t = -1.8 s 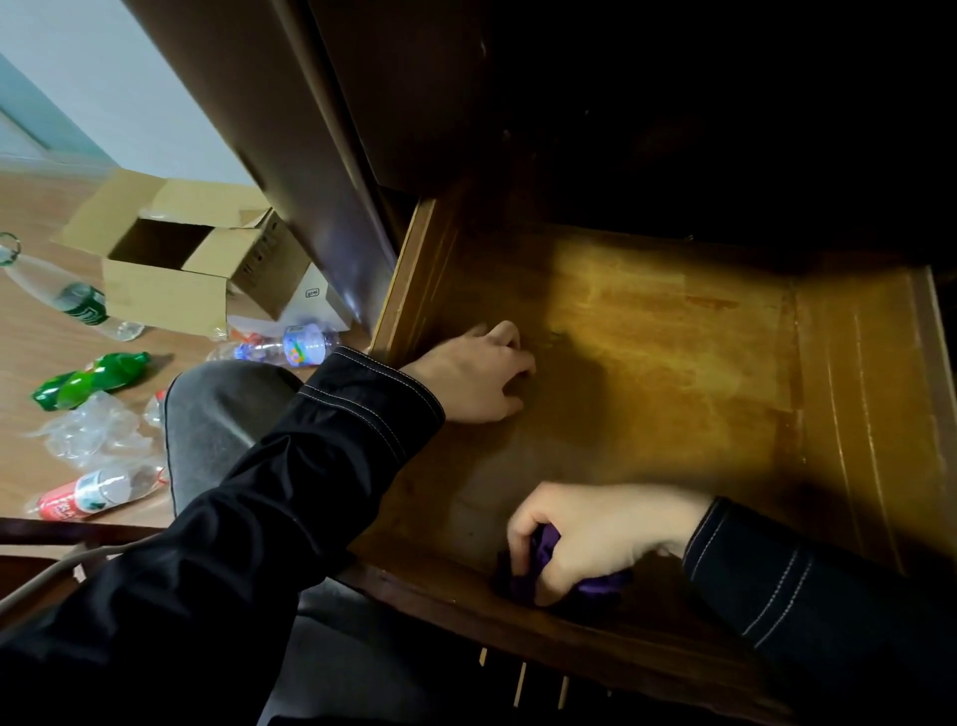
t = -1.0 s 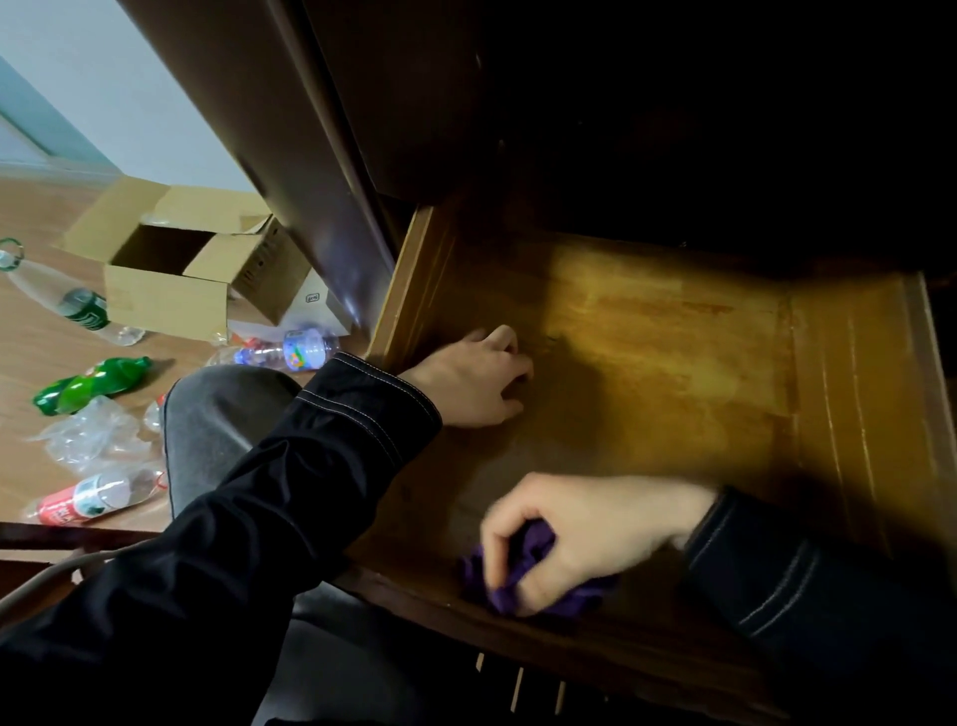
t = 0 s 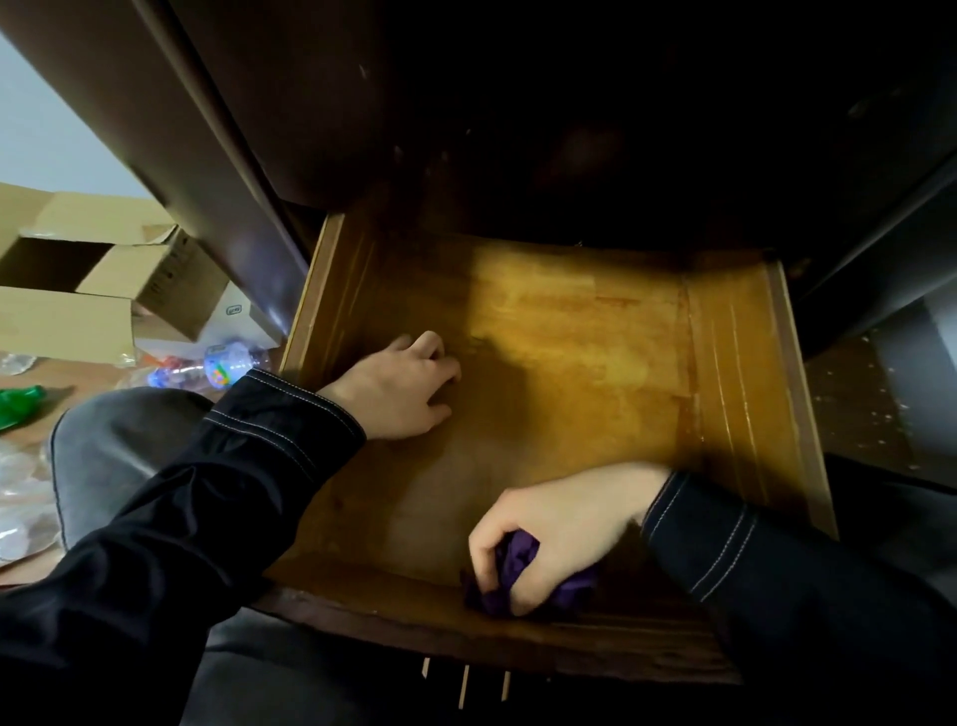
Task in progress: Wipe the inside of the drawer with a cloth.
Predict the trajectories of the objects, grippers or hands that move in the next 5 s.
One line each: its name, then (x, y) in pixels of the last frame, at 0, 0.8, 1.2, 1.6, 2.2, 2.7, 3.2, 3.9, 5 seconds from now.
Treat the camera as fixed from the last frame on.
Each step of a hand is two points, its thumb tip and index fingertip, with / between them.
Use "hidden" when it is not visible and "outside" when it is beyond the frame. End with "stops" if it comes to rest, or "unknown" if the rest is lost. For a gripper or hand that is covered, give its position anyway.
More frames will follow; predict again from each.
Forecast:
purple cloth: (528, 576) (457, 572) (535, 579) (572, 584) (578, 578) (601, 584) (554, 483) (584, 486) (615, 581)
left hand: (452, 409)/(460, 372) (456, 408)/(463, 369) (456, 407)/(464, 371) (457, 407)/(465, 371) (478, 436)/(493, 391) (475, 434)/(490, 394) (530, 454)/(550, 388) (607, 489)/(612, 457) (637, 596)/(655, 576)
right hand: (505, 604)/(484, 584) (441, 592)/(417, 577) (515, 601)/(495, 582) (552, 610)/(529, 591) (552, 607)/(531, 587) (581, 607)/(555, 591) (517, 501)/(512, 426) (706, 357)/(699, 354) (700, 355)/(696, 368)

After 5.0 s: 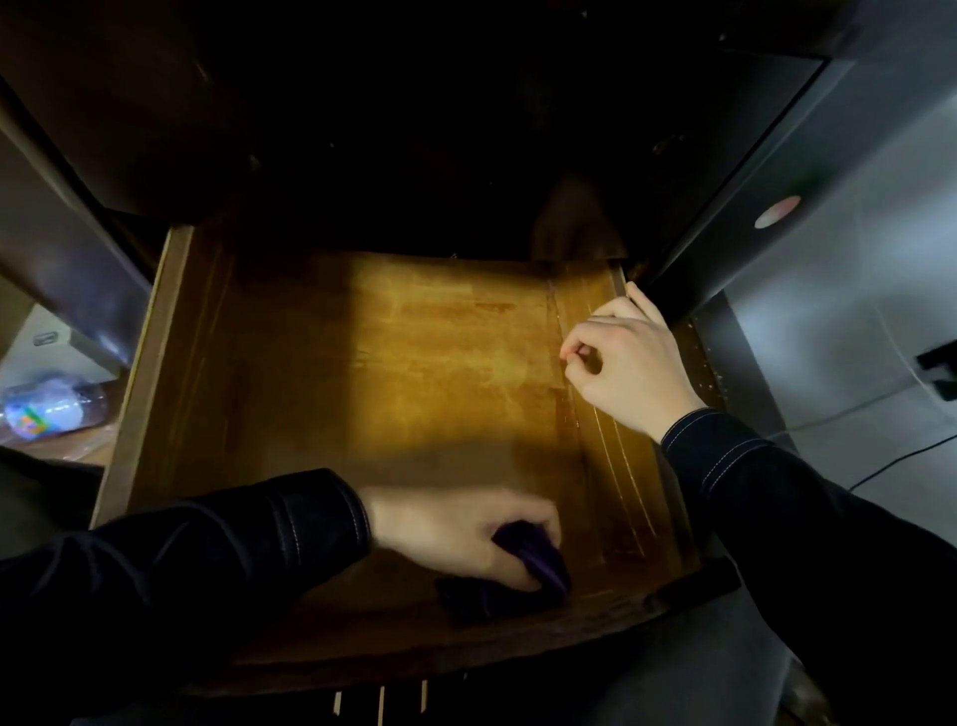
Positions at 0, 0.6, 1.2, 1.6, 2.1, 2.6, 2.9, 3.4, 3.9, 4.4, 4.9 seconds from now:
purple cloth: (513, 569) (525, 570) (522, 575) (527, 573) (573, 563) (603, 546) (621, 544) (607, 542) (570, 551) (506, 576) (528, 491)
left hand: (533, 578)/(546, 556) (541, 580)/(561, 563) (522, 576)/(547, 564) (530, 570)/(543, 565) (580, 575)/(603, 561) (611, 557)/(630, 546) (631, 561)/(649, 553) (620, 555)/(630, 549) (574, 561)/(586, 559) (549, 574)/(547, 566) (554, 481)/(554, 474)
right hand: (567, 352)/(565, 364) (567, 351)/(565, 363) (567, 350)/(566, 362) (568, 348)/(566, 362) (568, 351)/(566, 361) (567, 351)/(566, 364) (567, 349)/(565, 363) (567, 348)/(565, 359) (567, 348)/(565, 360) (568, 348)/(565, 361) (610, 346)/(589, 316)

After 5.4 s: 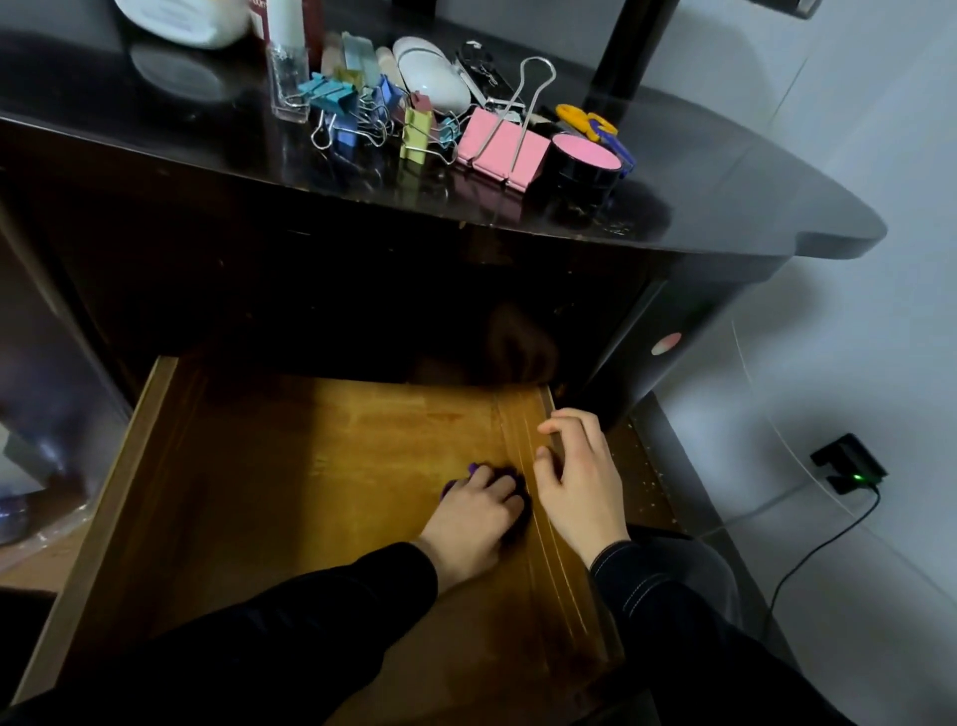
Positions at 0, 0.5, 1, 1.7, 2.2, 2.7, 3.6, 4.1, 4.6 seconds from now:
purple cloth: (496, 498) (492, 510) (493, 413) (496, 418) (497, 421) (491, 425) (494, 426) (497, 421) (506, 425)
left hand: (496, 528)/(511, 504) (493, 508)/(504, 499) (478, 375)/(476, 374) (498, 382)/(489, 389) (505, 387)/(503, 380) (504, 397)/(498, 391) (501, 424)/(508, 406) (502, 409)/(509, 388) (510, 429)/(521, 407)
right hand: (540, 450)/(541, 431) (547, 439)/(556, 406) (549, 437)/(555, 402) (554, 436)/(564, 402) (559, 434)/(563, 410) (553, 434)/(560, 409) (552, 435)/(559, 410) (571, 433)/(561, 427) (568, 435)/(556, 438)

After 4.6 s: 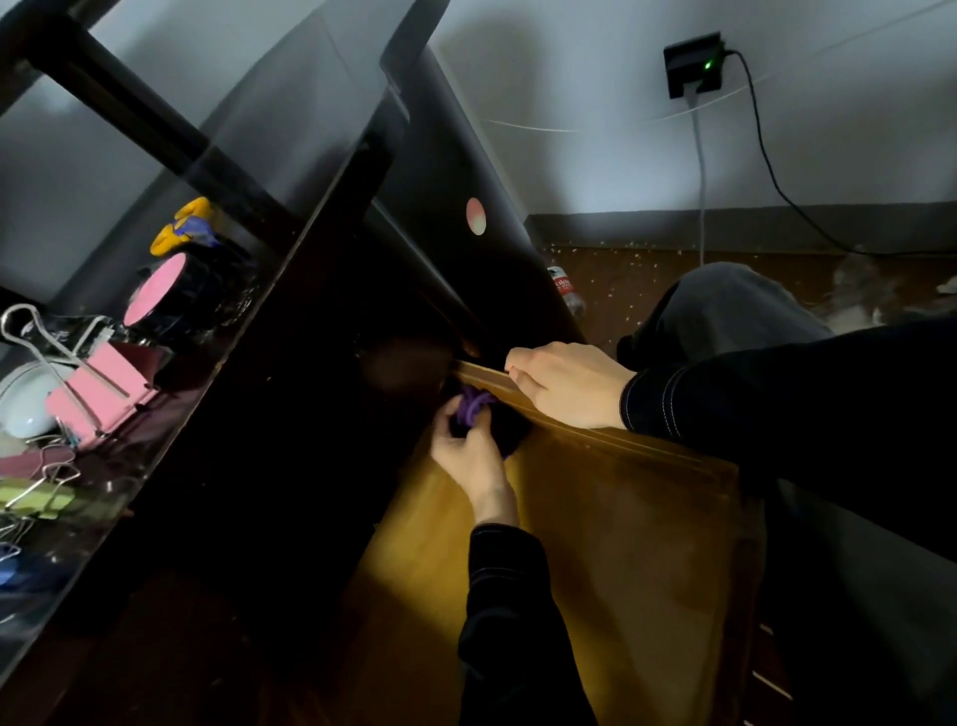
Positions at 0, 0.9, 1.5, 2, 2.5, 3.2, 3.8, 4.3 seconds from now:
purple cloth: (483, 418) (508, 432) (509, 428) (514, 433) (512, 424) (531, 428) (552, 442) (538, 430)
left hand: (490, 414)/(472, 396) (513, 422)/(501, 406) (519, 426)/(500, 408) (520, 428)/(495, 408) (515, 418)/(491, 405) (534, 422)/(509, 410) (553, 441)/(529, 426) (544, 427)/(518, 412)

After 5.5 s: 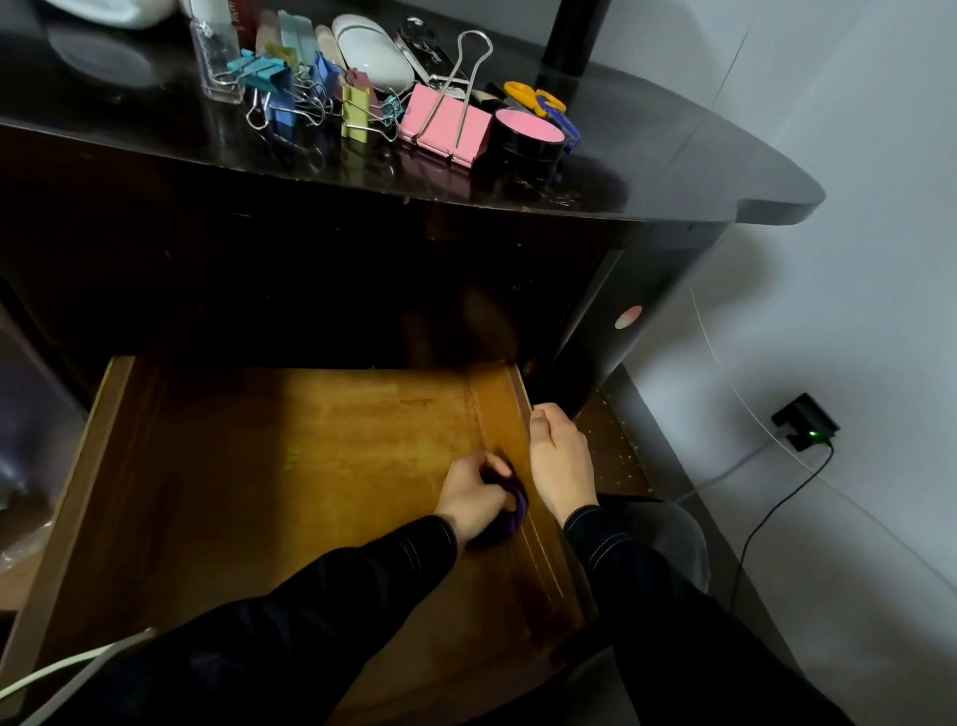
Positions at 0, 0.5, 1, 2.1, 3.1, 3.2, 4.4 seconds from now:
purple cloth: (502, 507) (513, 497) (496, 521) (504, 527) (517, 501) (525, 529) (493, 498)
left hand: (505, 501)/(508, 473) (512, 498)/(515, 467) (508, 522)/(512, 493) (523, 539)/(513, 499) (522, 506)/(516, 490) (526, 539)/(523, 522) (495, 505)/(487, 477)
right hand: (538, 411)/(525, 419) (539, 411)/(523, 420) (535, 425)/(516, 418) (538, 424)/(517, 432) stops

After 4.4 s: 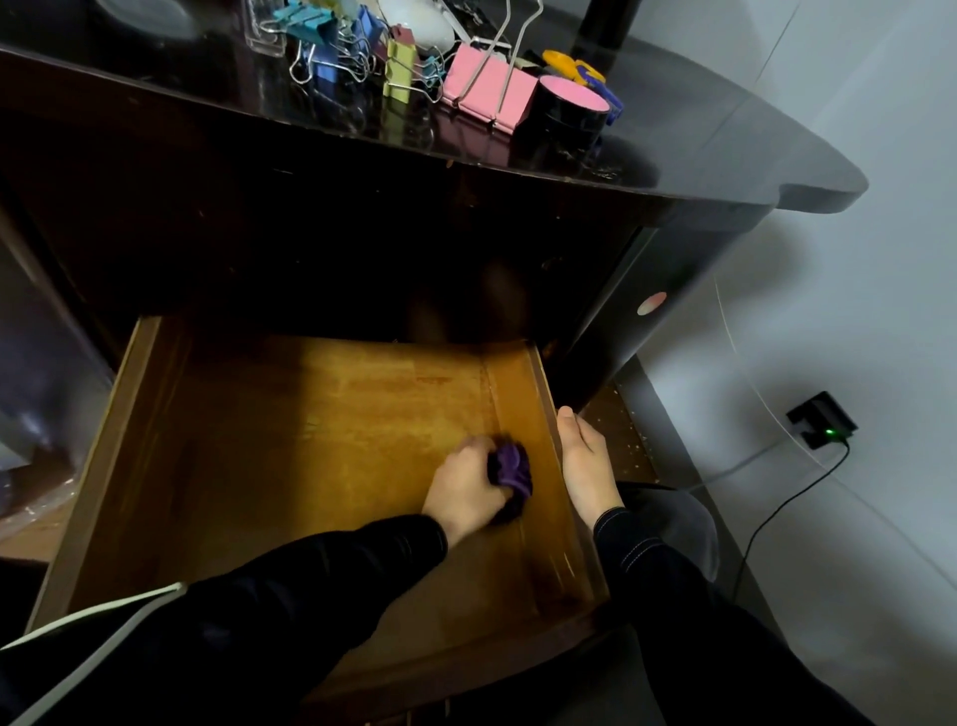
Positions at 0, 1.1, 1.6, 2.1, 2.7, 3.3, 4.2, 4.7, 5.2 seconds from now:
purple cloth: (507, 477) (526, 553) (528, 563) (560, 582) (569, 585) (575, 579) (528, 560) (497, 466) (421, 444)
left hand: (508, 484)/(501, 457) (525, 561)/(513, 539) (540, 574)/(529, 562) (554, 587)/(557, 580) (560, 584)/(566, 570) (581, 581)/(568, 565) (524, 563)/(526, 551) (505, 457)/(489, 457) (428, 433)/(438, 401)
right hand: (563, 407)/(533, 421) (563, 406)/(535, 413) (562, 405)/(539, 408) (564, 407)/(538, 412) (563, 405)/(537, 412) (564, 405)/(539, 412) (563, 406)/(537, 428) (557, 405)/(542, 433) (454, 378)/(438, 348)

